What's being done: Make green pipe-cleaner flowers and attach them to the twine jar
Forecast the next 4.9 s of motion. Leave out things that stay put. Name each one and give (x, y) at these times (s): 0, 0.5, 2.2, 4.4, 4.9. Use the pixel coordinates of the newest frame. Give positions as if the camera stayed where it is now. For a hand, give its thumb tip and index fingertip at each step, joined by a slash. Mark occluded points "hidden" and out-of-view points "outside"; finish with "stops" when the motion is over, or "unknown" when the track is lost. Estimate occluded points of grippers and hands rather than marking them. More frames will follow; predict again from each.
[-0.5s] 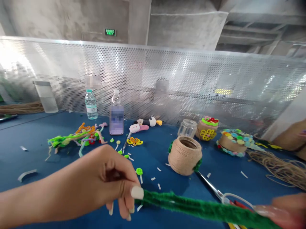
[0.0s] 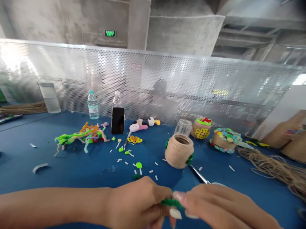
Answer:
red and yellow handled scissors: (201, 176) (226, 209) hidden hidden hidden
long green pipe cleaner: (171, 204) (144, 156) (183, 144) (194, 181) (197, 185)
left hand: (176, 214)/outside (141, 162)/(139, 168) (182, 153)/(180, 149) (193, 194)/(187, 190) (187, 187)/(188, 192)

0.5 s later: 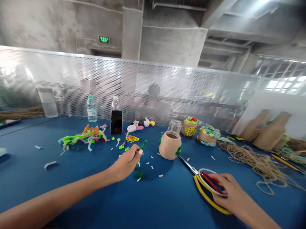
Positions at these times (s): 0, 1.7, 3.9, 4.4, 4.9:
red and yellow handled scissors: (203, 181) (205, 224) hidden hidden hidden
long green pipe cleaner: (143, 146) (171, 135) (179, 160) (180, 161) (176, 157)
left hand: (141, 150)/(139, 156) (170, 142)/(169, 140) (178, 168)/(174, 168) (173, 163)/(174, 167) (172, 163)/(170, 163)
right hand: (216, 189)/(206, 176) (233, 225)/(169, 190) unknown

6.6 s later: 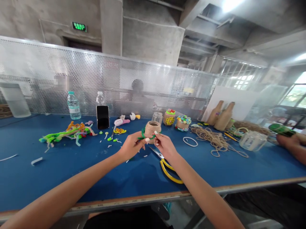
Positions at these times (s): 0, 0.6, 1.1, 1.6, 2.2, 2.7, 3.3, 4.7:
long green pipe cleaner: (145, 136) (146, 137) (144, 140) (146, 144) (146, 146) (148, 148) (145, 135) (143, 140)
left hand: (148, 140)/(151, 140) (137, 127)/(138, 128) (139, 131)/(139, 131) (146, 141)/(146, 142) (145, 140)/(145, 139) (149, 147)/(149, 143) (140, 132)/(141, 132) (140, 135)/(138, 137)
right hand: (154, 131)/(151, 132) (152, 134)/(150, 135) (151, 135)/(149, 136) (147, 137)/(145, 139) (146, 138)/(145, 140) (145, 142)/(143, 144) (147, 138)/(146, 134) (145, 143)/(144, 142)

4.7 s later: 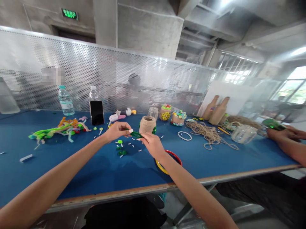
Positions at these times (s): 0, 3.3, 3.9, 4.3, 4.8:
red and yellow handled scissors: (166, 162) (175, 160) (172, 164) (172, 163) (181, 162)
long green pipe cleaner: (136, 135) (168, 132) (163, 130) (163, 130) (159, 126)
left hand: (133, 129)/(131, 132) (164, 134)/(162, 133) (160, 131)/(158, 129) (160, 130)/(158, 128) (155, 128)/(153, 126)
right hand: (138, 138)/(137, 136) (174, 153)/(161, 154) (172, 156)/(164, 161) (175, 158)/(163, 163) (184, 153)/(166, 152)

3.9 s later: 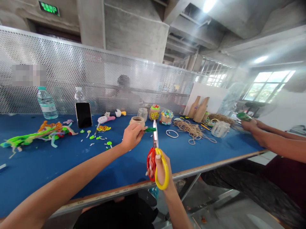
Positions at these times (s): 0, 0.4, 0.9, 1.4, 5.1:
red and yellow handled scissors: (157, 159) (156, 158) (163, 156) (172, 141) (144, 128)
long green pipe cleaner: (150, 129) (150, 129) (146, 126) (103, 135) (111, 129)
left hand: (147, 131)/(145, 129) (146, 130)/(145, 128) (142, 128)/(140, 126) (105, 132)/(102, 133) (124, 147)/(125, 142)
right hand: (156, 152)/(150, 158) (158, 154)/(149, 159) (167, 148)/(152, 150) (168, 145)/(177, 143) unknown

